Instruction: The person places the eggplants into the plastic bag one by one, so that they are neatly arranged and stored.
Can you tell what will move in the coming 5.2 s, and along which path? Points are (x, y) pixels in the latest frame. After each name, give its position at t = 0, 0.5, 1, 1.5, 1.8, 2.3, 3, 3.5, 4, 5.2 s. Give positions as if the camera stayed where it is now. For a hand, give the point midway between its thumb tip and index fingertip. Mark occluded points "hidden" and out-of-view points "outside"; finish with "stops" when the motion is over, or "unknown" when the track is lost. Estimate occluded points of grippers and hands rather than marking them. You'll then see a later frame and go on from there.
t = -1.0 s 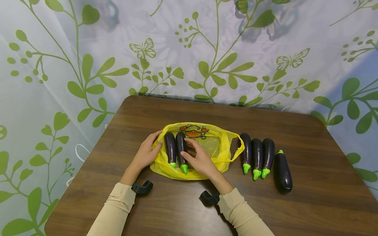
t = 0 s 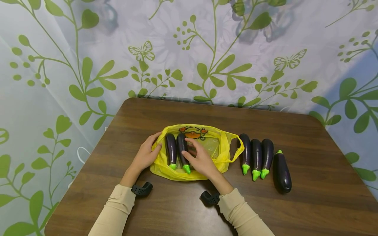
right hand: (186, 146) (187, 144) (189, 141) (189, 140) (190, 138) (193, 136) (197, 133) (203, 130) (210, 128) (226, 122)

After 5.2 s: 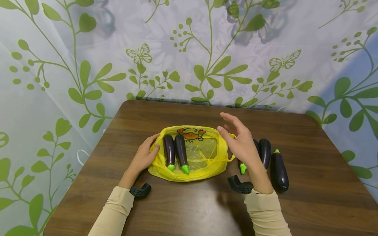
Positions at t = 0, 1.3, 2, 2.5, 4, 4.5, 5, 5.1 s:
right hand: (223, 122) (238, 118) (246, 119) (248, 120) (246, 130) (245, 133) (243, 136) (243, 136)

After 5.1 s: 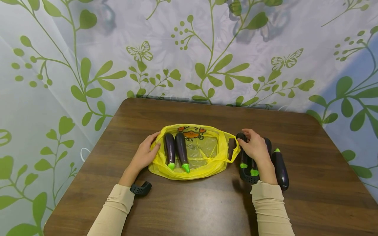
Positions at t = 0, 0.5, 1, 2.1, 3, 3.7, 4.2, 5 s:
dark purple eggplant with green stem: (243, 153) (243, 152) (242, 152) (242, 151) (245, 145) (247, 143) (246, 141) (244, 138)
right hand: (244, 135) (242, 137) (242, 138) (242, 137) (247, 131) (251, 127) (251, 124) (249, 122)

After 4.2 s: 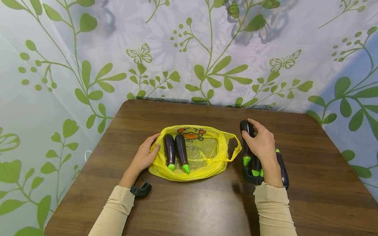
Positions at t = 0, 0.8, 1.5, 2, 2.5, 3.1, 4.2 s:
dark purple eggplant with green stem: (245, 142) (243, 139) (237, 139) (232, 139) (227, 140) (221, 140) (208, 144)
right hand: (250, 125) (247, 122) (240, 122) (234, 123) (230, 124) (224, 125) (211, 130)

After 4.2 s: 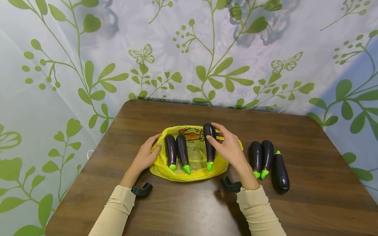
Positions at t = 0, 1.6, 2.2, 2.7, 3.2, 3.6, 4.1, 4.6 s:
dark purple eggplant with green stem: (210, 145) (194, 153) stops
right hand: (212, 131) (196, 140) (195, 142) (195, 141) (199, 136) (203, 131) (211, 128) (221, 123)

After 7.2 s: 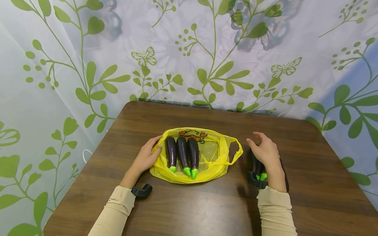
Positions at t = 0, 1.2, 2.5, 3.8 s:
dark purple eggplant with green stem: (256, 164) (256, 164) (258, 162) (257, 152)
right hand: (254, 136) (259, 143) (258, 146) (259, 134)

